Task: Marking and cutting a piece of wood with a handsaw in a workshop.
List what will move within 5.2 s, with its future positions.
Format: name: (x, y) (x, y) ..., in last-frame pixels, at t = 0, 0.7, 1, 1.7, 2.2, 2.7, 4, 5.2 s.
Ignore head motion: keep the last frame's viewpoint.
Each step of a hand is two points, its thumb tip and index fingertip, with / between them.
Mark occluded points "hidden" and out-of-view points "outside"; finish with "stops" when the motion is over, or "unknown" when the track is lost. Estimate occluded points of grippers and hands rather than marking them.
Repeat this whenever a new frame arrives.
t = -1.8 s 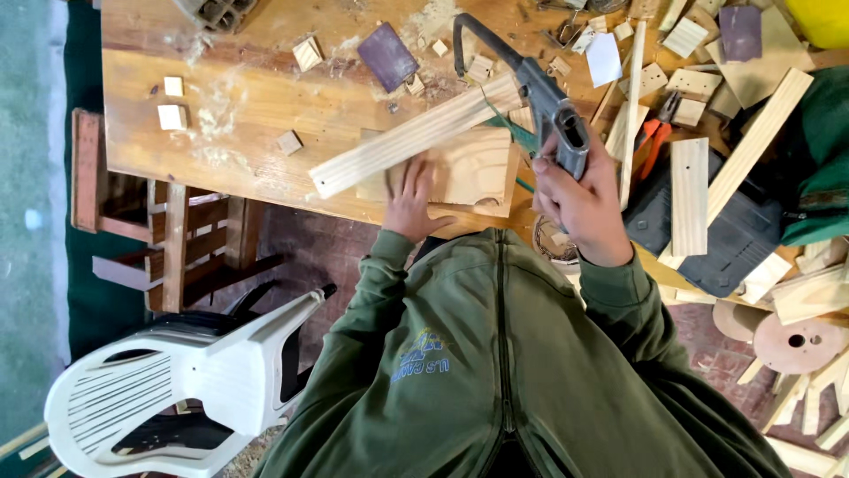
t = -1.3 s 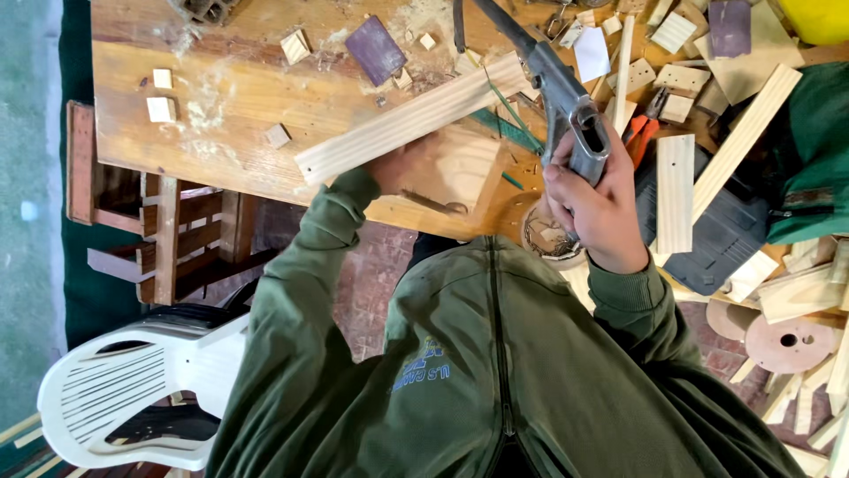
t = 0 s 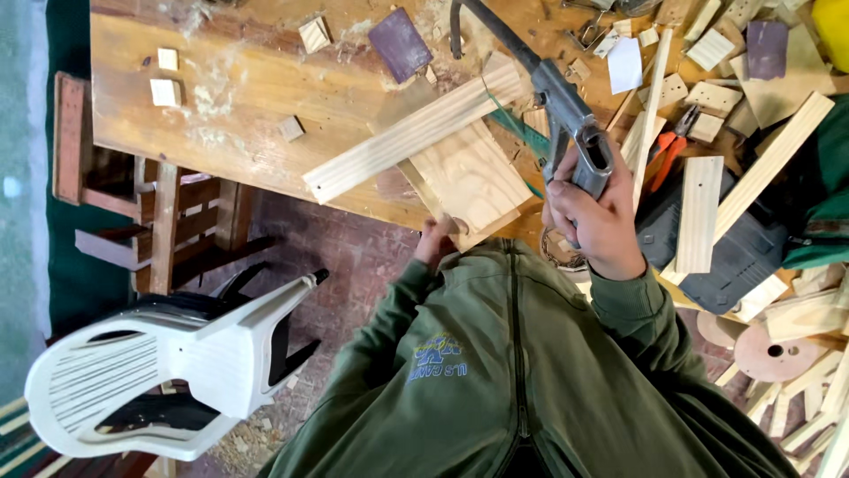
gray hacksaw: (545, 86) (597, 91) (577, 86) (494, 80) (506, 69) (497, 71) (496, 78) (517, 72)
long pine plank with a hole: (414, 131) (448, 128) (433, 121) (378, 109) (374, 86) (364, 89) (384, 110) (395, 102)
square pine board: (467, 177) (475, 184) (465, 170) (421, 152) (412, 142) (429, 146) (416, 157) (427, 157)
thin brown sheet: (454, 197) (462, 196) (452, 188) (425, 176) (425, 176) (425, 176) (425, 176) (451, 187)
left hand: (446, 217)/(443, 223) (543, 214)/(539, 156) (493, 222)/(520, 173) (471, 225)/(464, 219) (441, 222)/(443, 169) (422, 184)/(431, 165) (481, 201)/(499, 167) (503, 230)/(512, 224)
right hand: (549, 186)/(563, 169) (593, 192)/(606, 174) (570, 189)/(586, 173) (483, 171)/(493, 155) (491, 168)/(504, 147) (483, 169)/(496, 150) (489, 171)/(499, 152) (506, 173)/(516, 153)

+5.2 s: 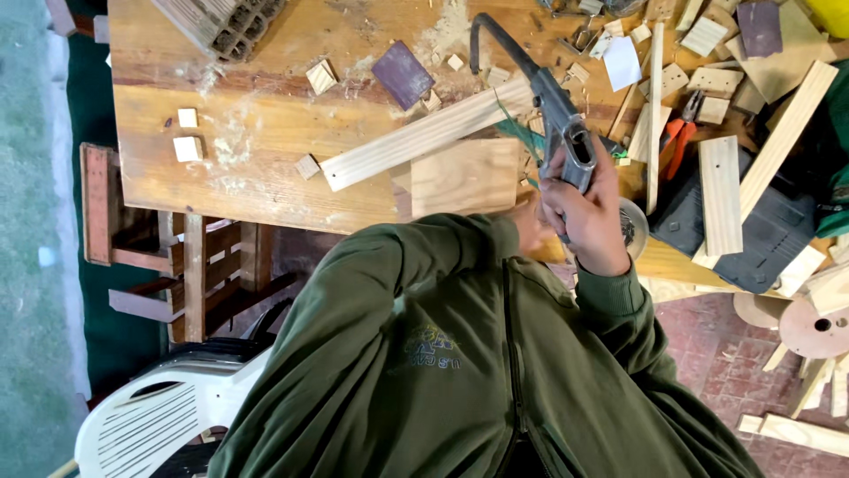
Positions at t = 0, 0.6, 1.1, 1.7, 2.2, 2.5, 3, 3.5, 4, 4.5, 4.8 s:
gray hacksaw: (543, 90) (564, 79) (572, 92) (579, 87) (541, 105) (513, 103) (504, 83) (493, 71) (498, 61) (494, 54) (501, 77)
long pine plank with a hole: (428, 133) (438, 120) (447, 131) (450, 127) (432, 141) (414, 150) (415, 151) (416, 154) (418, 153) (421, 156) (421, 161)
square pine board: (464, 179) (485, 171) (494, 181) (490, 183) (479, 181) stops
thin brown sheet: (475, 203) (501, 189) (501, 189) (501, 189) hidden hidden hidden hidden hidden hidden hidden
left hand: (531, 238)/(538, 232) (476, 235)/(462, 152) (482, 224)/(506, 178) (510, 207)/(541, 176) (497, 208)/(488, 195) (469, 107)/(447, 99) (464, 100)/(457, 118) (468, 98)/(457, 112) (470, 100)/(460, 109) (468, 102)/(458, 105) (466, 105)/(456, 112)
right hand: (543, 185)/(551, 165) (564, 181)/(575, 161) (569, 189)/(580, 169) (572, 186)/(586, 167) (535, 192)/(543, 172) (510, 183)/(518, 168) (537, 119)/(518, 134) (511, 107)/(505, 123) (525, 96)/(511, 114) (516, 84)/(506, 103) (536, 117)/(518, 135)

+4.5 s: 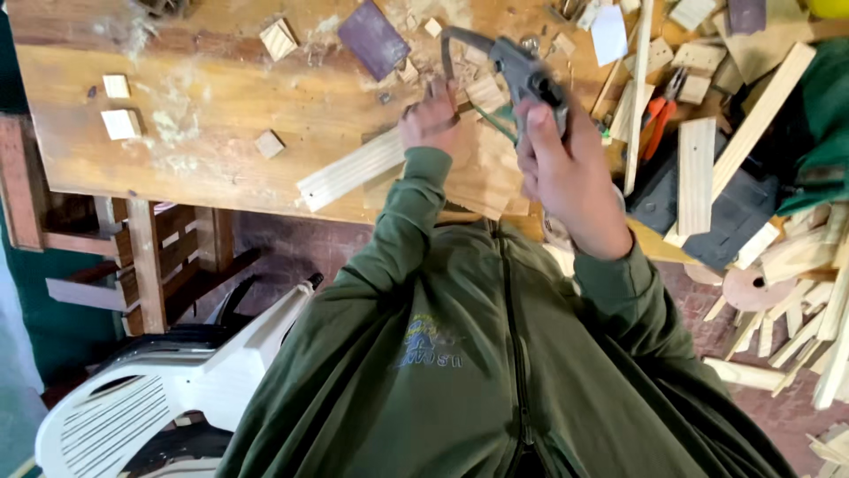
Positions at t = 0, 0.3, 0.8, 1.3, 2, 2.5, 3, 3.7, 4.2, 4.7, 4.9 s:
gray hacksaw: (505, 69) (508, 90) (500, 92) (498, 84) (511, 108) (504, 102) (492, 99) (491, 85) (492, 84) (500, 97) (504, 109)
left hand: (452, 87)/(440, 91) (449, 91)/(437, 97) (448, 92)/(444, 116) (450, 91)/(432, 113) (454, 89)/(440, 119) (458, 95)/(447, 116) (459, 94)/(449, 123) (455, 88)/(444, 114) (453, 93)/(449, 124) (462, 101)/(452, 133) (474, 104)/(455, 112)
right hand: (534, 112)/(512, 119) (548, 141)/(522, 152) (532, 142)/(514, 150) (543, 136)/(519, 147) (555, 164)/(527, 167) (547, 149)/(520, 154) (504, 158)/(509, 159) (500, 129)/(512, 140) (511, 135)/(511, 142) (510, 142)/(508, 140) (516, 174)/(522, 158)

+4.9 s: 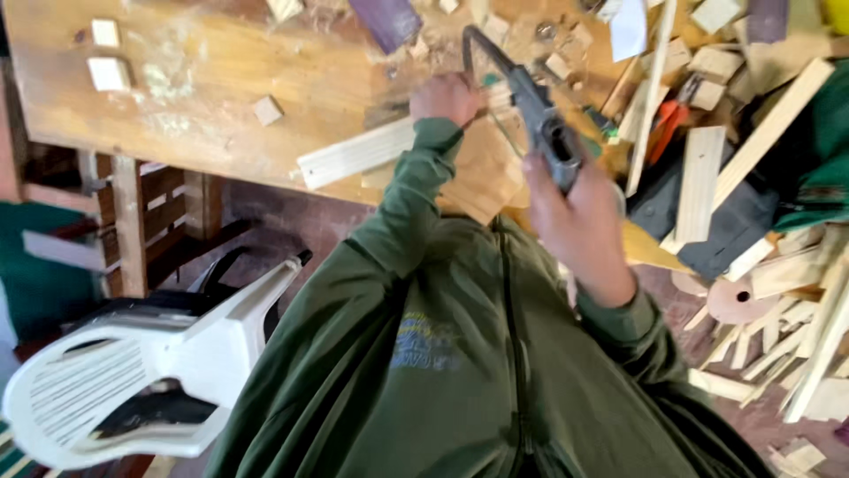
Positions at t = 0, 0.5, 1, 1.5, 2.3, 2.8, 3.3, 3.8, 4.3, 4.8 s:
gray hacksaw: (521, 90) (524, 89) (510, 86) (527, 106) (498, 86) (502, 99) (519, 78) (519, 84) (496, 77) (513, 93)
left hand: (484, 86)/(463, 94) (469, 80)/(459, 106) (468, 75)/(457, 102) (467, 81)/(458, 102) (467, 84)/(454, 90) (464, 75)/(452, 97) (471, 69)/(462, 103) (469, 60)/(460, 99) (462, 64)/(455, 93) (464, 69)/(455, 98)
right hand: (529, 162)/(534, 145) (534, 141)/(533, 155) (514, 140)/(525, 145) (539, 177)/(546, 177) (503, 144)/(516, 144) (510, 167)/(528, 171) (544, 134)/(529, 146) (551, 148)/(534, 160) (510, 123)/(508, 130) (527, 154)/(522, 154)

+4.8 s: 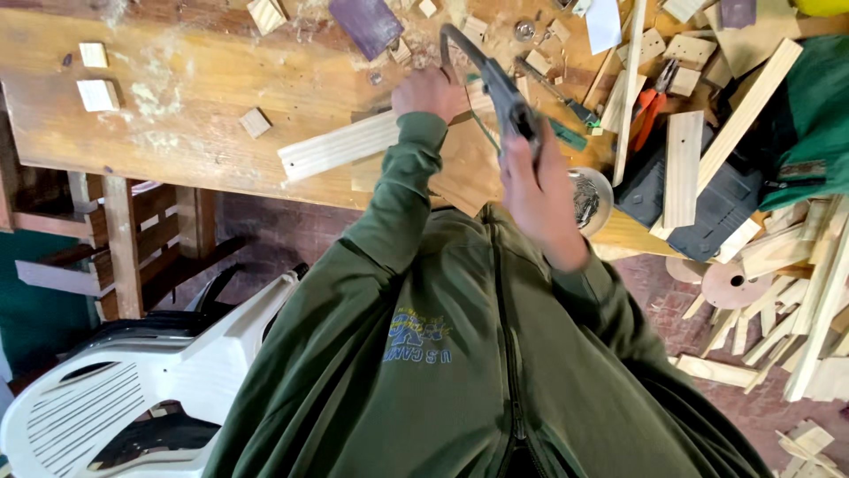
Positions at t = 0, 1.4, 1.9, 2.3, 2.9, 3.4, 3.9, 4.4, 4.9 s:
gray hacksaw: (494, 80) (501, 86) (551, 77) (575, 84) (590, 81) (763, 119) (764, 102) (686, 77) (650, 81)
long pine plank with a hole: (387, 131) (392, 130) (389, 133) (386, 119) (402, 124) (418, 126) (413, 122) (401, 122) (400, 124)
short pine plank with a hole: (682, 169) (682, 169) (682, 169) (682, 169) (682, 169) (682, 169) (682, 169) (703, 170) (694, 157)
left hand: (448, 67)/(441, 96) (452, 65)/(443, 92) (458, 78)/(452, 57) (471, 114)/(467, 85) (478, 104)/(465, 86) (482, 100)/(476, 86) (483, 101)/(469, 87) (467, 100)/(464, 86) (478, 103)/(470, 89)
right hand: (510, 137)/(505, 140) (517, 138)/(516, 145) (619, 68)/(602, 94) (667, 84)/(659, 96) (659, 90)/(660, 108) (801, 166)/(787, 179) (787, 150)/(760, 154) (665, 127)/(648, 137) (614, 122)/(605, 129)

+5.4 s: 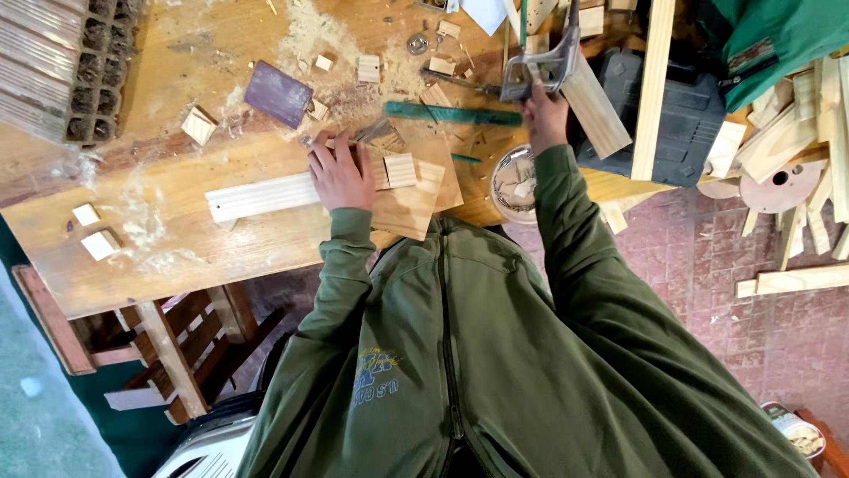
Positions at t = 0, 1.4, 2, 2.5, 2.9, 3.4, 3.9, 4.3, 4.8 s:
gray hacksaw: (547, 40) (527, 47) stops
long pine plank with a hole: (297, 191) (289, 190) (290, 192) (288, 193) (292, 192) (291, 196) (282, 185) (291, 179) (375, 157)
small pine block: (401, 170) (396, 164) (400, 167) (397, 166) (437, 140) (388, 140) hidden hidden hidden
left hand: (360, 145)/(348, 134) (348, 153)/(338, 124) (348, 155)/(333, 130) (349, 157)/(329, 123) (333, 156)/(324, 125) (363, 151)/(363, 139) (406, 204)/(382, 205) (398, 233)/(382, 237) (411, 237)/(388, 239)
right hand: (535, 79)/(529, 84) (385, 185)/(384, 149) (388, 187)/(395, 154) (392, 183)/(390, 155) (423, 160)/(425, 124) (390, 153)/(389, 144) (369, 176)/(364, 169) (374, 202)/(366, 181) (434, 188)/(445, 151)

